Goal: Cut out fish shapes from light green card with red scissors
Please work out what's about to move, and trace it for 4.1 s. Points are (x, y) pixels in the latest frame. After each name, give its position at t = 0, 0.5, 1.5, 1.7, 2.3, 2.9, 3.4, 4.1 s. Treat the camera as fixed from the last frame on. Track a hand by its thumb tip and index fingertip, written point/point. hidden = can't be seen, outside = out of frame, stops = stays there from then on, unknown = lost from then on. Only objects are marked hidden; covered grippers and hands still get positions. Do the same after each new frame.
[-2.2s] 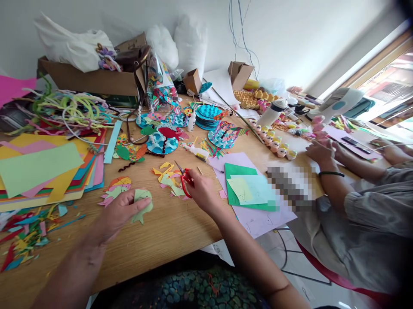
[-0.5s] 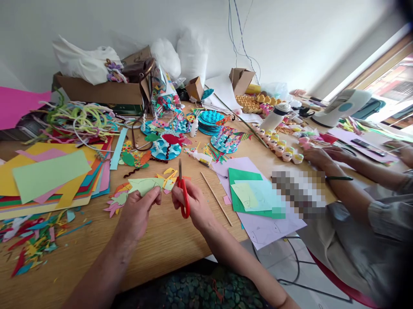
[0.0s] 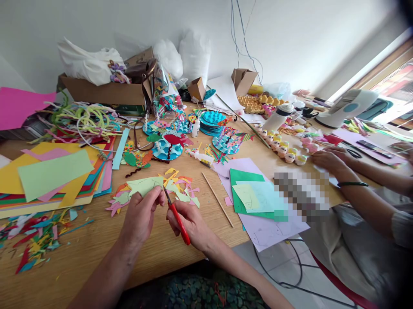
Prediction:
light green card fish: (145, 186) (148, 187) (151, 188) (152, 188) stops

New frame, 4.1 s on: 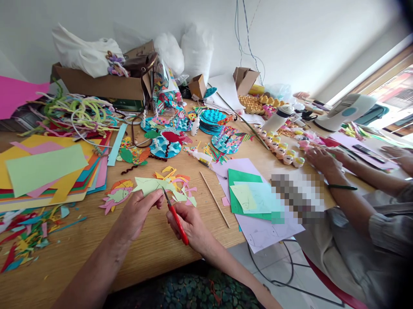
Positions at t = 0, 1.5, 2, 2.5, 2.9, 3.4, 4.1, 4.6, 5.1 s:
light green card fish: (150, 186) (151, 188) (151, 189) (151, 191) (150, 192) (152, 192) (153, 193) stops
left hand: (163, 191)/(160, 204) (161, 193)/(158, 206) (161, 195)/(157, 206) (161, 196)/(156, 208) (159, 197)/(153, 211) (159, 196)/(154, 207) (160, 198)/(158, 207) (163, 198)/(160, 201) (163, 198)/(161, 200)

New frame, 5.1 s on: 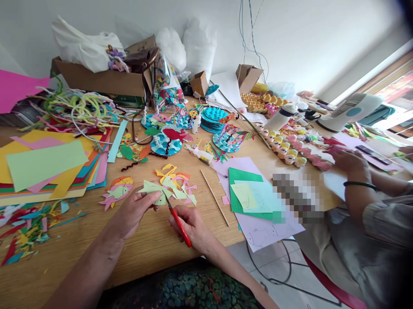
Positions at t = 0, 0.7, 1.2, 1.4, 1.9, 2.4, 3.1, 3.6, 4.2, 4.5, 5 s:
light green card fish: (155, 192) (158, 192) (159, 193) (160, 193) (160, 194) (160, 195) (156, 198) stops
left hand: (163, 195)/(161, 198) (167, 195)/(165, 196) (169, 193)/(166, 198) (171, 193)/(167, 195) (171, 192)/(167, 196) (168, 195)/(167, 199) (166, 198)/(163, 203) (164, 200)/(161, 208) (166, 203)/(160, 212) (166, 201)/(160, 211) (167, 199)/(161, 212)
right hand: (165, 215)/(177, 228) (167, 214)/(179, 228) (167, 215)/(178, 226) (167, 215)/(179, 227) (166, 215)/(178, 226) (167, 216)/(178, 227) (166, 220)/(180, 231) (170, 222)/(183, 232) stops

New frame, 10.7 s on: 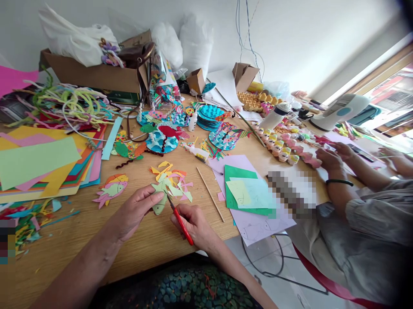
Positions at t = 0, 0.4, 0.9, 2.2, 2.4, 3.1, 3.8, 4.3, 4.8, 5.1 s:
red-handled scissors: (178, 217) (177, 216) (175, 218) (174, 221) (174, 221) (175, 220) (170, 225) (172, 225) (174, 221) (173, 219)
light green card fish: (159, 198) (158, 199) (156, 201) (151, 206) (150, 205) (151, 204) (139, 215) (140, 214) (141, 210) (141, 208)
left hand: (166, 193)/(159, 207) (167, 194)/(158, 207) (165, 196)/(158, 209) (160, 201)/(153, 209) (159, 201)/(153, 208) (160, 200)/(154, 207) (150, 211)/(145, 218) (152, 211)/(147, 213) (152, 207)/(147, 211) (153, 205)/(147, 210)
right hand: (167, 216)/(183, 226) (169, 216)/(181, 226) (166, 218)/(179, 227) (166, 220)/(178, 229) (165, 221)/(176, 231) (164, 220)/(176, 231) (161, 226)/(178, 234) (161, 225)/(179, 234) (164, 220)/(178, 230) (162, 220)/(176, 229)

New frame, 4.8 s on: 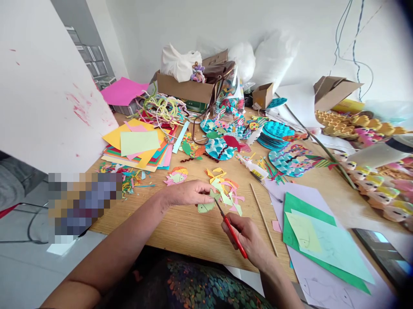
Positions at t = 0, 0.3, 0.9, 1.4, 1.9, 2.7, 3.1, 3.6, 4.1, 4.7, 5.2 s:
red-handled scissors: (229, 226) (228, 224) (229, 220) (234, 220) (236, 222) (236, 226) (236, 227) (238, 226) stops
light green card fish: (207, 203) (207, 201) (214, 197) (220, 201) (223, 202) (226, 204) (228, 205) (227, 206) (231, 207) stops
left hand: (218, 204)/(211, 206) (218, 203)/(212, 205) (220, 191)/(215, 197) (228, 194)/(221, 198) (228, 195)/(222, 195) (228, 197)/(219, 203) (229, 198)/(220, 204) (230, 198)/(220, 204) (233, 198)/(222, 204) stops
right hand: (220, 221)/(232, 236) (220, 220)/(229, 234) (224, 214)/(224, 228) (228, 214)/(226, 228) (226, 213)/(226, 229) (226, 214)/(223, 226) (227, 215)/(223, 227) (230, 213)/(227, 229) stops

